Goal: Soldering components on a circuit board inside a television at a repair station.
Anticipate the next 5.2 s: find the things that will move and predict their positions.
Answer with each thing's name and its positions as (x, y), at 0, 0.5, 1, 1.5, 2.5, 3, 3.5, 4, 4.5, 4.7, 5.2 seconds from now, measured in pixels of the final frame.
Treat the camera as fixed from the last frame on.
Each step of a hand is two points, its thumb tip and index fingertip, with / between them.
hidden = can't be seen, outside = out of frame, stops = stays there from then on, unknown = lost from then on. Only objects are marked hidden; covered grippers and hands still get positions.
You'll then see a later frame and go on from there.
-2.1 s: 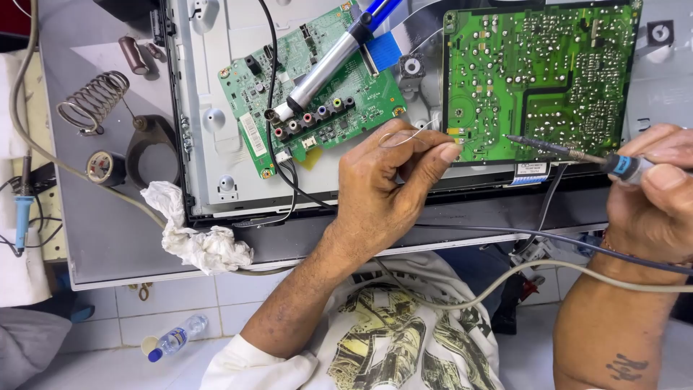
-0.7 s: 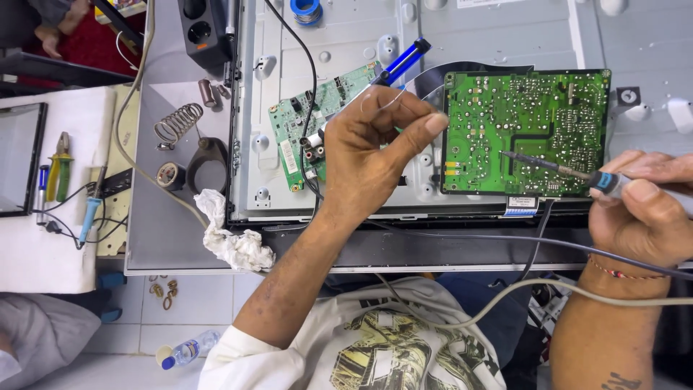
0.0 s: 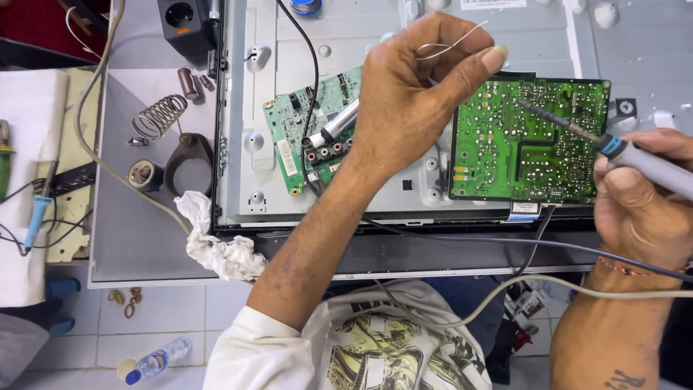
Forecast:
soldering iron with grey-blue handle: (613, 147) (642, 122) (593, 129) (579, 128) (571, 127) stops
piece of thin solder wire: (444, 49) (421, 63) (420, 81) (422, 86) (428, 88) (430, 88) (434, 87) stops
left hand: (499, 59)/(491, 62) (476, 68)/(469, 70) (464, 86)/(452, 92) (454, 95)/(444, 100) (455, 100)/(447, 103) stops
right hand: (614, 176)/(645, 144) (677, 113)/(670, 113) (618, 122)/(631, 124) (601, 120)/(615, 123) (594, 115)/(612, 127) (596, 119)/(614, 124) (594, 116)/(608, 128) stops

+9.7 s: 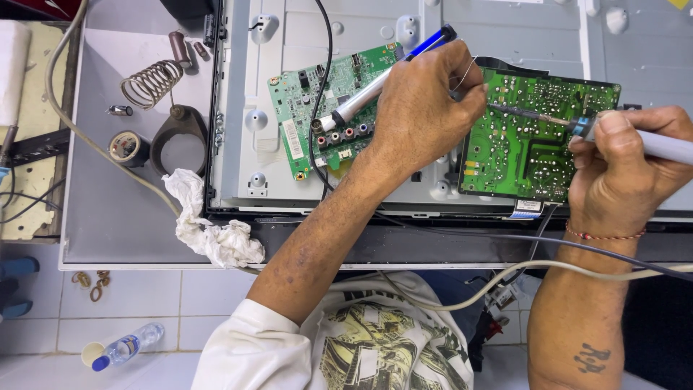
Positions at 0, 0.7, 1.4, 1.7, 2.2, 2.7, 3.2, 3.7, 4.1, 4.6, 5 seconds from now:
soldering iron with grey-blue handle: (583, 127) (584, 126) (584, 128) (584, 128) (585, 127) (583, 128) (597, 138) (601, 137) (623, 141) (605, 143) (614, 137)
piece of thin solder wire: (465, 76) (465, 76) (466, 76) (466, 76) (465, 77) (464, 77) (461, 77) (463, 78) (464, 78) (476, 87) (465, 75)
bright green circuit board with black edge: (536, 136) (536, 136) (536, 136) (536, 136) (536, 136) (536, 135) (544, 137) (555, 137) stops
left hand: (476, 91)/(474, 93) (475, 92)/(473, 92) (475, 93)/(476, 92) (477, 94)/(475, 93) (477, 91)/(475, 93) (478, 92)/(474, 93) (490, 86)/(483, 89) (497, 88)/(486, 97) (504, 83)/(488, 93) (513, 94)/(496, 103) (504, 80)/(492, 90)
right hand: (610, 117)/(621, 131) (609, 113)/(622, 130) (610, 115)/(623, 133) (609, 115)/(622, 132) (611, 116)/(622, 131) (609, 117)/(622, 132) (619, 133)/(627, 136) (624, 133)/(637, 132) (646, 140)/(661, 140) (628, 134)/(645, 145) (639, 134)/(657, 134)

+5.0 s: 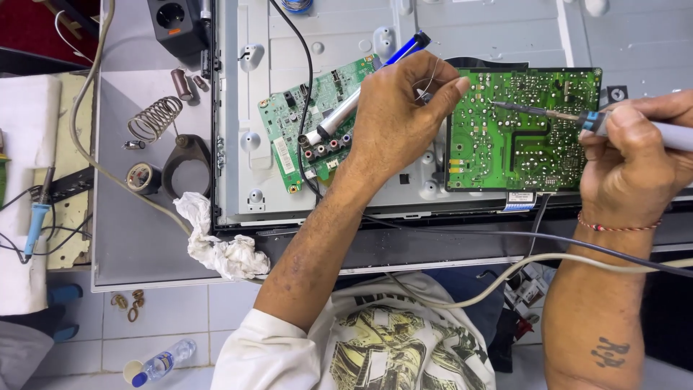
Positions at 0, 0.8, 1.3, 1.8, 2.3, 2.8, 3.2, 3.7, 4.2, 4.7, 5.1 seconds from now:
soldering iron with grey-blue handle: (594, 121) (586, 123) (633, 172) (656, 229) (640, 234) (641, 217) (634, 209) stops
piece of thin solder wire: (429, 80) (429, 81) (432, 83) (442, 90) stops
left hand: (465, 80)/(457, 91) (464, 77)/(452, 89) (468, 81)/(460, 91) (485, 90)/(469, 100) stops
right hand: (619, 116)/(636, 114) (606, 114)/(623, 123) (659, 176)/(665, 176) (673, 241)/(673, 230) (653, 244)/(665, 237) (660, 220)/(676, 217) (652, 213)/(664, 210) stops

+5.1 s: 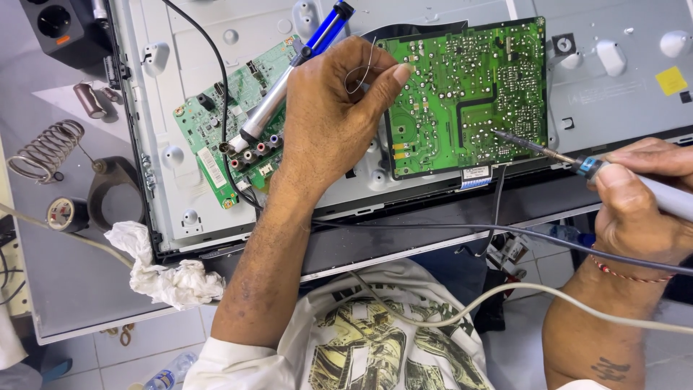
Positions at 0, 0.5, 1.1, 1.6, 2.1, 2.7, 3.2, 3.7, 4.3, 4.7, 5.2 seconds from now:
soldering iron with grey-blue handle: (590, 168) (596, 171) (619, 180) (605, 196) (613, 206) (629, 224) (685, 181) (644, 120) (633, 98) (627, 113) (639, 126)
piece of thin solder wire: (361, 77) (362, 77) (360, 76) (383, 92) (430, 200) (393, 277) (350, 220) (387, 194) (389, 172) (384, 167) (357, 142)
left hand: (407, 68)/(394, 82) (405, 68)/(392, 82) (404, 67)/(393, 81) (437, 85)/(422, 97) (480, 199)/(465, 194) (450, 286)/(442, 279) (402, 215)/(395, 209) (433, 187)/(429, 188) (435, 171)/(429, 174) (431, 165)/(423, 168) (404, 138)/(401, 149)
right hand: (607, 171)/(623, 165) (612, 174)/(627, 167) (640, 192)/(645, 181) (628, 202)/(639, 201) (630, 212)/(638, 207) (649, 238)/(656, 231) outside/(624, 202) (584, 173)/(641, 126) (569, 145)/(626, 104) (558, 160)/(622, 122) (569, 173)/(648, 135)

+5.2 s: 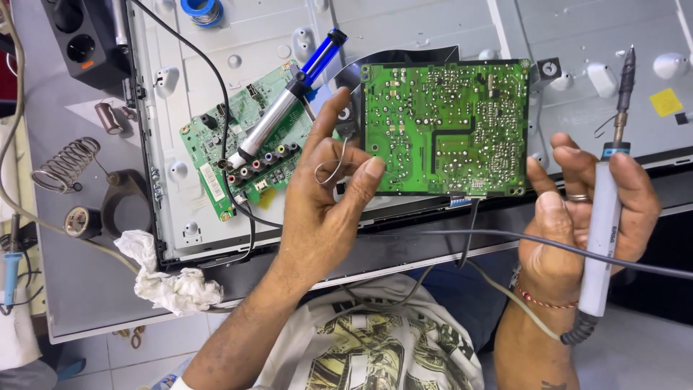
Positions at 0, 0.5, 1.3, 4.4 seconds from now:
soldering iron with grey-blue handle: (615, 154) (598, 183) (567, 220) (612, 96)
piece of thin solder wire: (334, 168) (339, 154) hidden hidden
bright green circuit board with black edge: (444, 129) (437, 136) (449, 125) (387, 136)
left hand: (376, 165)/(376, 175) (384, 154)/(380, 163) (405, 45)/(405, 62) (301, 15)/(301, 63)
right hand: (551, 197)/(621, 164) (527, 219)/(608, 191) (495, 254)/(569, 230) (657, 177)/(630, 174)

